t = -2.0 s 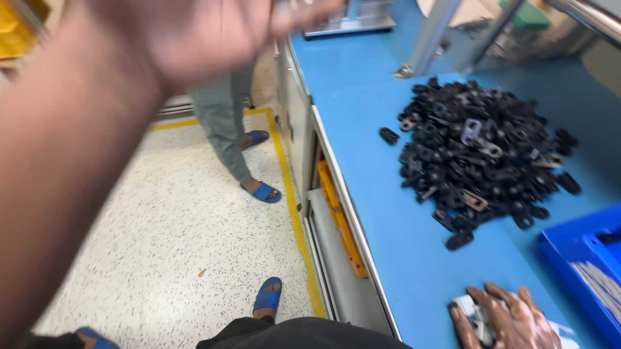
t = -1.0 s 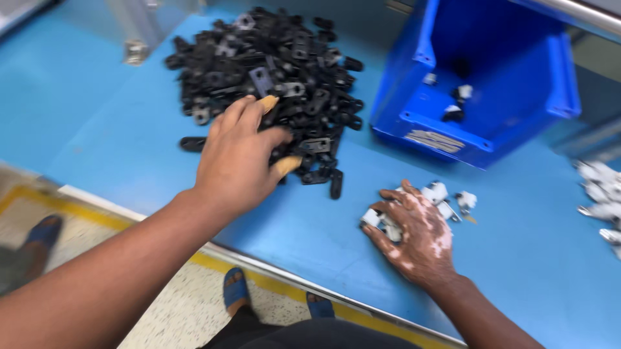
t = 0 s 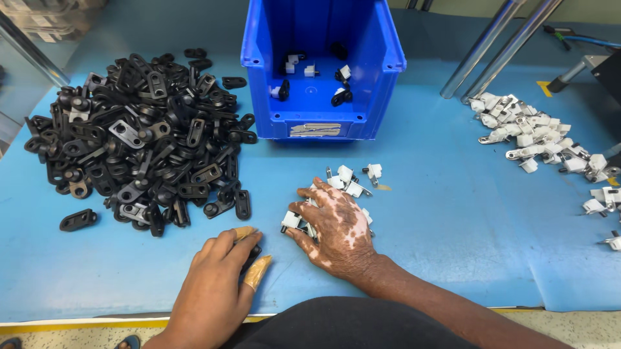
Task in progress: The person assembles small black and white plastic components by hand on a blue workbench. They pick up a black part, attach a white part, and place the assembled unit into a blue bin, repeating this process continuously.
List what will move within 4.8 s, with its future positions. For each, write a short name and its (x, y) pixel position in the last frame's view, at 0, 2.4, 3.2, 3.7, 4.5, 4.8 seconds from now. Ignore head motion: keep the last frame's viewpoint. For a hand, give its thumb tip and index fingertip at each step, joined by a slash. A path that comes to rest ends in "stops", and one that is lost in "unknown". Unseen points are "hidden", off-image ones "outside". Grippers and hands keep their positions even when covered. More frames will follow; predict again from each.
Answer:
black plastic slotted link: (251, 258) (252, 217) (246, 168) (255, 189) (121, 217) (18, 241)
white plastic block with metal tab: hidden hidden (263, 150) (249, 156) (118, 170) (6, 184)
left hand: (253, 269)/(258, 235) (244, 243)/(256, 206) (226, 176)/(254, 175) (218, 193)/(228, 162) (103, 177)/(104, 147) outside

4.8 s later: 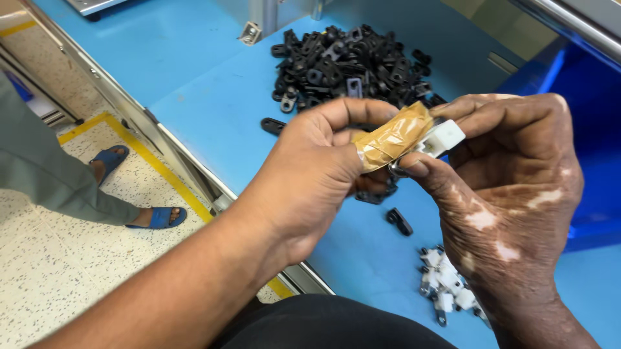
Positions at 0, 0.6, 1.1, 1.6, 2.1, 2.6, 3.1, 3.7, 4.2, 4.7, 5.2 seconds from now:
black plastic slotted link: (390, 173) hidden hidden (419, 178) (451, 163) (453, 212) (455, 263) (489, 259) (600, 252) (459, 311) hidden
white plastic block with metal tab: (440, 139) (398, 118) (472, 221) (460, 189) (474, 194) (442, 242) (465, 303) (468, 288) (616, 266) (454, 317) hidden
left hand: (409, 135)/(411, 108) (329, 111)/(336, 85) (397, 222)/(392, 188) (411, 207)/(388, 160) (437, 189)/(433, 134) (423, 201)/(410, 152) (439, 248)/(431, 190) (463, 275)/(447, 208) (485, 216)/(496, 177) (413, 281)/(425, 268) (437, 207)/(449, 188)
right hand: (412, 151)/(476, 118) (354, 119)/(395, 100) (428, 222)/(452, 215) (426, 195)/(458, 169) (438, 197)/(481, 160) (414, 252)/(478, 209) (396, 314)/(472, 271) (412, 308)/(505, 252) (562, 315)/outside (460, 309)/(465, 278) (484, 277)/(498, 270)

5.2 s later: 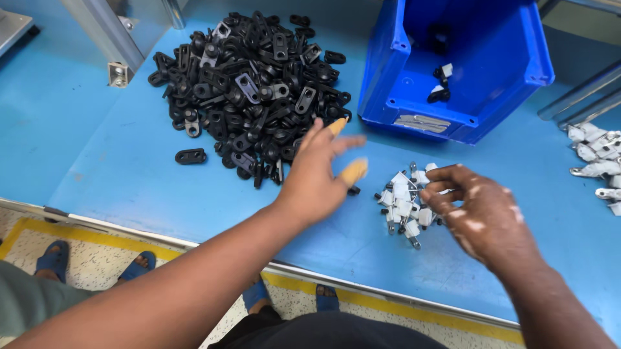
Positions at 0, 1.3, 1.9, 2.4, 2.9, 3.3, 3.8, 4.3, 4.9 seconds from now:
white plastic block with metal tab: hidden hidden (556, 44) (554, 36) (566, 15) (547, 60) (497, 129) (413, 163) hidden
left hand: (360, 162)/(364, 139) (274, 22)/(469, 6) outside outside outside outside (458, 45)/outside (340, 158)/(381, 122) (324, 236)/(299, 181)
right hand: (426, 198)/(436, 184) (527, 58)/outside (501, 14)/outside outside/(537, 47) outside/(545, 41) outside/(547, 56) (485, 61)/(451, 34) (367, 146)/(355, 144) (329, 58)/(317, 43)

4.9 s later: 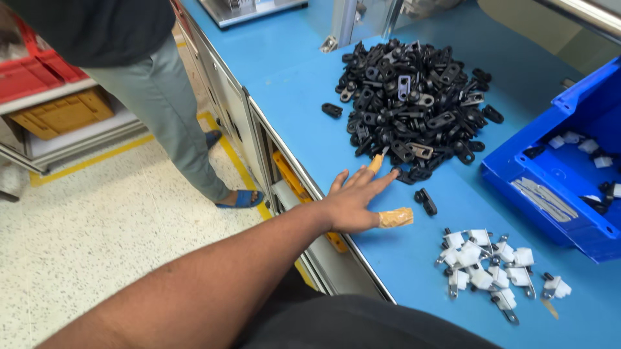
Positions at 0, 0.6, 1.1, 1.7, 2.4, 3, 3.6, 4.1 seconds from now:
black plastic slotted link: (426, 202) (426, 202) (426, 202) (426, 202) (437, 192) (407, 192) (459, 167) (474, 141)
white plastic block with metal tab: hidden hidden (489, 222) hidden hidden (439, 198) (490, 150) (493, 138)
left hand: (382, 220)/(394, 170) (392, 212)/(388, 171) (387, 183)/(389, 156) (393, 193)/(391, 166) (417, 190)/(417, 155) (405, 180)/(413, 172) (442, 151)/(453, 149) (459, 133)/(475, 141)
right hand: (490, 52)/(487, 47) (525, 67)/(508, 71) (486, 186)/(472, 196) (432, 205)/(435, 190) (433, 200)/(433, 184) (444, 197)/(438, 195) (487, 159)/(493, 145) (495, 150)/(499, 129)

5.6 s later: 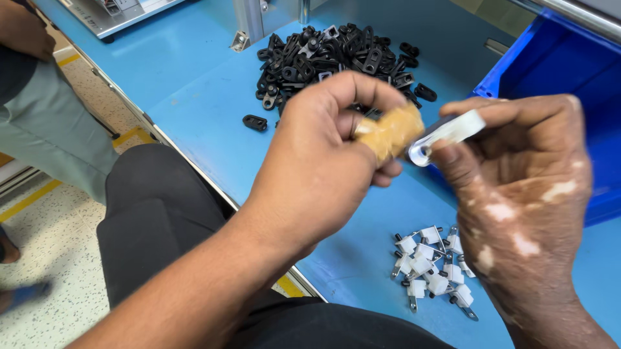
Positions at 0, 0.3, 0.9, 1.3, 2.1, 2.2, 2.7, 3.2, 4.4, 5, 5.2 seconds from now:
black plastic slotted link: (433, 134) (419, 145) hidden hidden (425, 102) (449, 100) (433, 124) (429, 147) (459, 285) (485, 155) (485, 155)
white plastic block with metal tab: (456, 131) (458, 120) (485, 109) (453, 116) (425, 126) (434, 132) (415, 152) (428, 166) (453, 289) (473, 176) (478, 151)
black plastic slotted link: (353, 183) (353, 183) (353, 183) (353, 183) (353, 183) (353, 183) (353, 183) (353, 183) (353, 183) (378, 177) (377, 185)
left hand: (385, 139)/(393, 113) (400, 120)/(409, 92) (408, 102)/(413, 46) (431, 63)/(429, 4) (393, 103)/(404, 79) (397, 112)/(407, 90) (386, 141)/(396, 127) (394, 154)/(414, 117) (391, 246)/(400, 245) (355, 185)/(372, 174) (359, 194)/(371, 182)
right hand: (438, 143)/(488, 116) (425, 132)/(487, 99) (424, 89)/(458, 85) (425, 113)/(462, 85) (386, 142)/(460, 108) (390, 147)/(463, 111) (391, 175)/(432, 136) (400, 187)/(452, 150) (478, 273)/(469, 240) (424, 242)/(420, 223) (424, 243)/(421, 228)

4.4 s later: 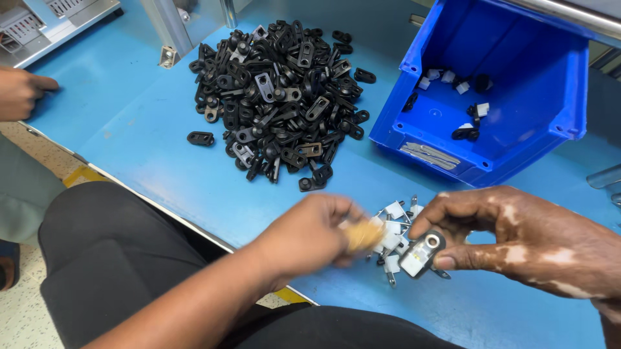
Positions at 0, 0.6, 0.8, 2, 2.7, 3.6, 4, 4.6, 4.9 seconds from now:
black plastic slotted link: (424, 251) (424, 126) (424, 126) (424, 126) hidden hidden hidden hidden hidden
white plastic block with metal tab: (417, 258) (416, 149) (415, 124) (415, 124) hidden hidden hidden hidden hidden
black plastic slotted link: (315, 180) (333, 168) (332, 176) (370, 167) (416, 169) (508, 155) (521, 159) (533, 144) (551, 135)
white plastic block with metal tab: (395, 209) (395, 209) (394, 205) (401, 164) (427, 144) (526, 147) (551, 148) (561, 149) (560, 143)
left hand: (355, 232)/(365, 228) (313, 181)/(327, 166) (318, 188)/(326, 174) (351, 180)/(370, 176) (397, 170)/(417, 139) (460, 159)/(472, 132) (473, 157)/(477, 124) (443, 162)/(444, 133) (476, 155)/(486, 118)
right hand: (436, 237)/(424, 208) (389, 219)/(382, 201) (389, 219)/(384, 206) (400, 178)/(404, 155) (422, 158)/(420, 144) (486, 166)/(530, 138) (503, 167)/(560, 137) (489, 169)/(556, 139) (498, 167)/(553, 133)

